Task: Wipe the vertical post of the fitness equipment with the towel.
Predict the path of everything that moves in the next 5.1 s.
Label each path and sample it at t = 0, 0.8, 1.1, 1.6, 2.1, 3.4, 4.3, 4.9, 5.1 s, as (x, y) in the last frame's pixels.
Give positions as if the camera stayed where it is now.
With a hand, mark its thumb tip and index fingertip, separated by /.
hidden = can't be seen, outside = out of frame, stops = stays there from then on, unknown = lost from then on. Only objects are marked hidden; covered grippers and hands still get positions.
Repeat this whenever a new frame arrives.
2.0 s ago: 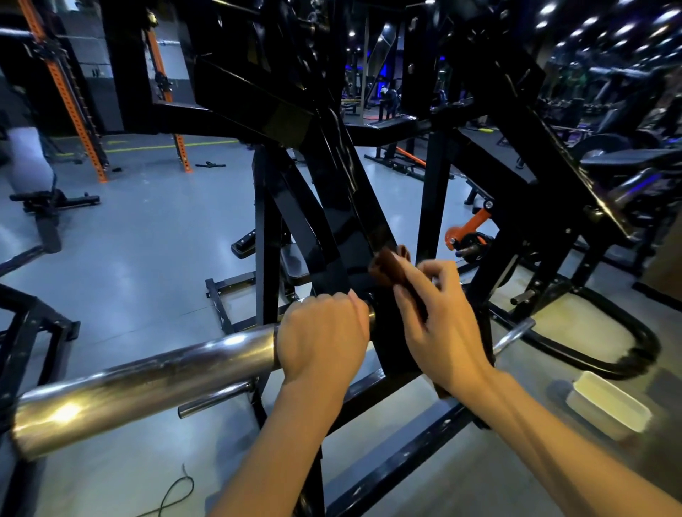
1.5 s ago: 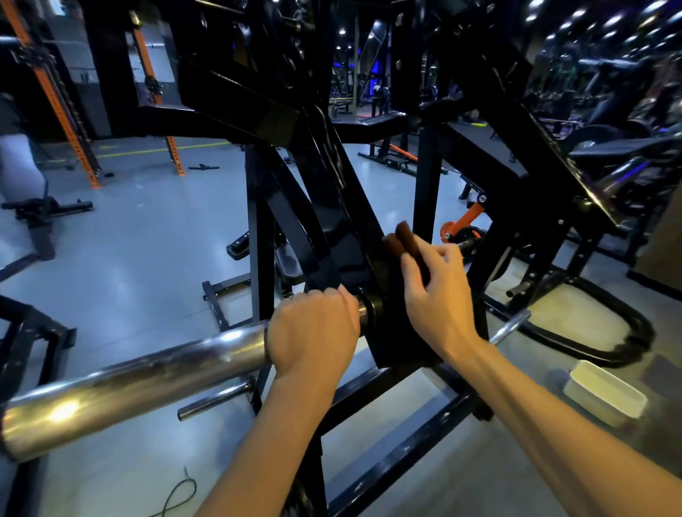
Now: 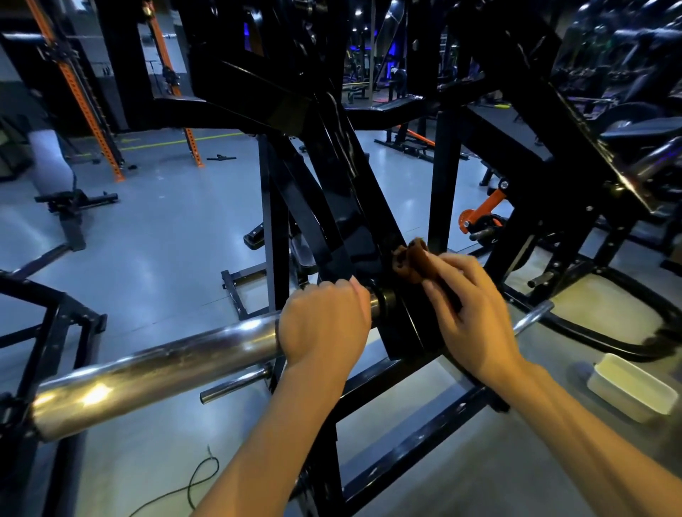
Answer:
brown towel: (416, 265) (400, 273) (403, 285) (409, 273) (397, 259) (404, 223) (354, 180) (375, 168) (354, 184)
left hand: (352, 279)/(338, 310) (357, 270)/(340, 303) (356, 270)/(343, 310) (355, 277)/(336, 306) (357, 276)/(337, 304) (323, 268)/(298, 302) (302, 291)/(303, 310) (311, 291)/(313, 303) (305, 295)/(311, 303)
right hand: (430, 282)/(427, 250) (421, 291)/(411, 257) (424, 302)/(416, 270) (416, 290)/(418, 258) (399, 274)/(403, 243) (403, 235)/(407, 211) (357, 192)/(359, 162) (374, 177)/(377, 158) (360, 199)/(358, 170)

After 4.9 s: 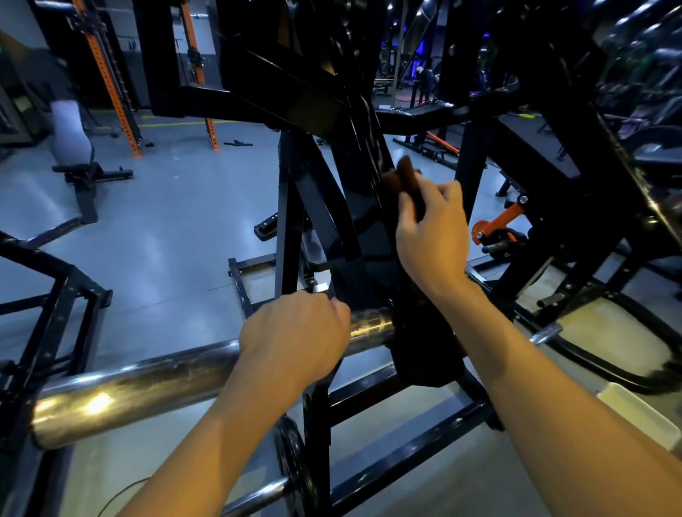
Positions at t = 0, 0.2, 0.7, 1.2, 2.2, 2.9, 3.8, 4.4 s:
brown towel: (405, 182) (383, 199) (403, 164) (376, 154) (388, 132) (387, 136) (363, 144) (410, 189)
left hand: (327, 307)/(328, 319) (320, 311)/(326, 319) (318, 314)/(326, 319) (318, 313)/(325, 321) (319, 312)/(320, 322) (320, 311)/(326, 309) (317, 308)/(322, 303) (324, 312)/(326, 323)
right hand: (404, 192)/(409, 172) (388, 215)/(388, 184) (402, 173)/(406, 154) (378, 167)/(379, 141) (387, 140)/(387, 120) (385, 144)/(388, 125) (368, 157)/(368, 131) (409, 202)/(413, 180)

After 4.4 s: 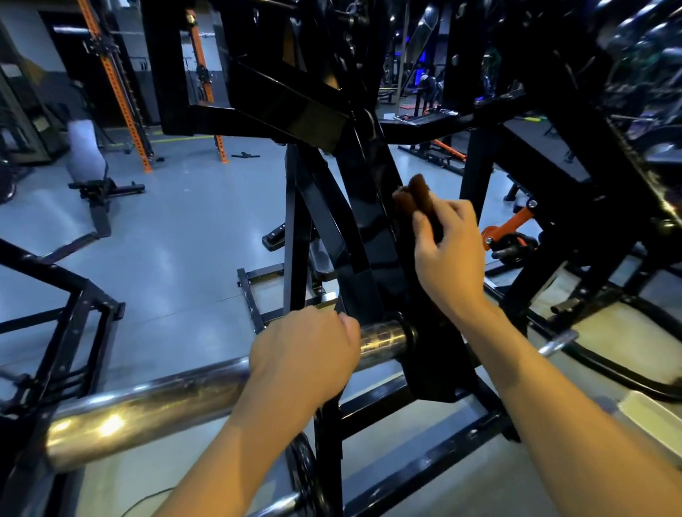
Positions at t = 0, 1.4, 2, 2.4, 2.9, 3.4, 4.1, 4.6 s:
brown towel: (417, 200) (501, 372) (453, 355) (451, 361) (417, 334) (429, 267) (422, 285) (405, 278)
left hand: (332, 327)/(335, 337) (428, 316)/(444, 316) (422, 315)/(440, 308) (424, 308)/(413, 289) (414, 304)/(419, 299) (378, 310)/(373, 331) (356, 338)/(370, 353) (323, 325)/(323, 350)
right hand: (416, 214)/(419, 191) (504, 317)/(477, 315) (482, 314)/(446, 313) (481, 312)/(462, 299) (406, 349)/(432, 284) (429, 283)/(440, 237) (436, 304)/(425, 264) (421, 294)/(408, 255)

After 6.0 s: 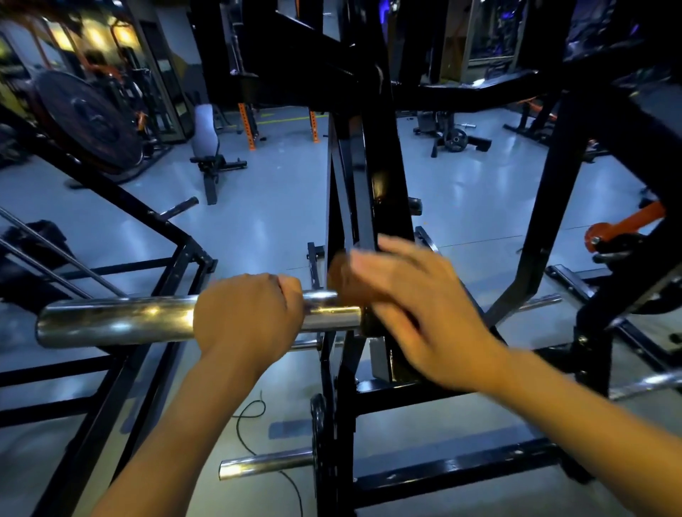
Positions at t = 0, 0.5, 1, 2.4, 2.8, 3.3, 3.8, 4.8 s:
brown towel: (359, 281) (359, 253) (371, 263) (362, 156) (362, 179) (379, 346) (363, 175) (311, 134)
left hand: (283, 272)/(272, 313) (284, 277)/(274, 311) (281, 281)/(277, 301) (279, 275)/(271, 318) (277, 279)/(270, 323) (270, 301)/(267, 317) (280, 279)/(272, 309) (294, 64)/(307, 82)
right hand: (380, 299)/(361, 258) (379, 264)/(361, 228) (380, 279)/(357, 246) (374, 169)/(358, 140) (373, 182)/(360, 162) (398, 357)/(368, 325) (377, 186)/(365, 156) (282, 84)/(300, 82)

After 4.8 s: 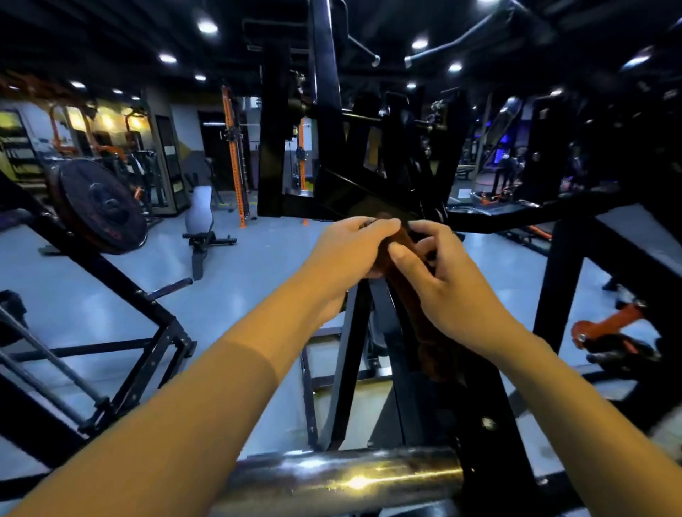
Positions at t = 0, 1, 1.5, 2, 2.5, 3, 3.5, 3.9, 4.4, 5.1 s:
brown towel: (407, 282) (431, 229) (453, 210) (427, 207) (434, 183) (415, 170) (423, 165) (425, 156) (412, 151) (410, 151)
left hand: (393, 221)/(399, 233) (380, 172)/(368, 187) (376, 166)/(373, 188) (379, 168)/(374, 187) (388, 166)/(372, 190) (386, 167)/(375, 187) stops
right hand: (397, 246)/(396, 235) (435, 232)/(434, 215) (456, 210)/(454, 198) (433, 211)/(427, 193) (437, 187)/(432, 173) (420, 174)/(414, 159) (427, 168)/(422, 157) (428, 158)/(426, 147) (416, 155)/(412, 143) (415, 154)/(411, 143)

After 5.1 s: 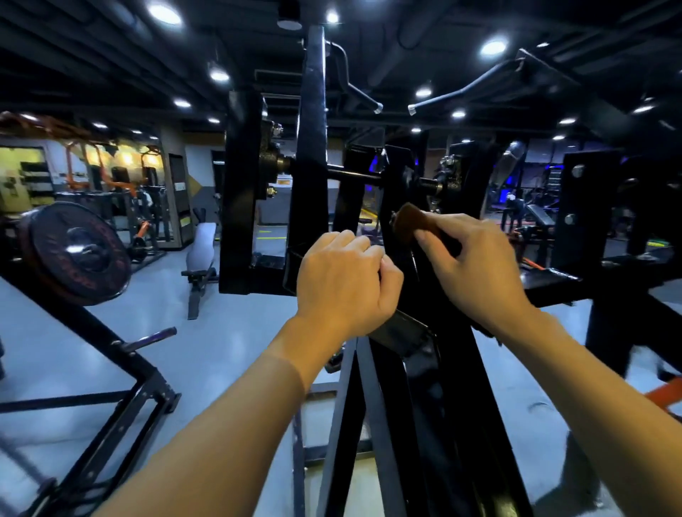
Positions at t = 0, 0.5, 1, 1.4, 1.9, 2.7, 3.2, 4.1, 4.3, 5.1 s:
brown towel: (416, 225) (423, 224) (427, 242) (424, 232) (419, 202) (411, 220) (419, 187) (412, 197) (403, 176) (395, 180)
right hand: (422, 231)/(417, 213) (429, 231)/(419, 209) (439, 250)/(426, 225) (435, 239)/(423, 216) (427, 211)/(422, 188) (427, 225)/(413, 205) (426, 195)/(420, 176) (421, 204)/(412, 184) (409, 183)/(405, 162) (407, 183)/(398, 165)

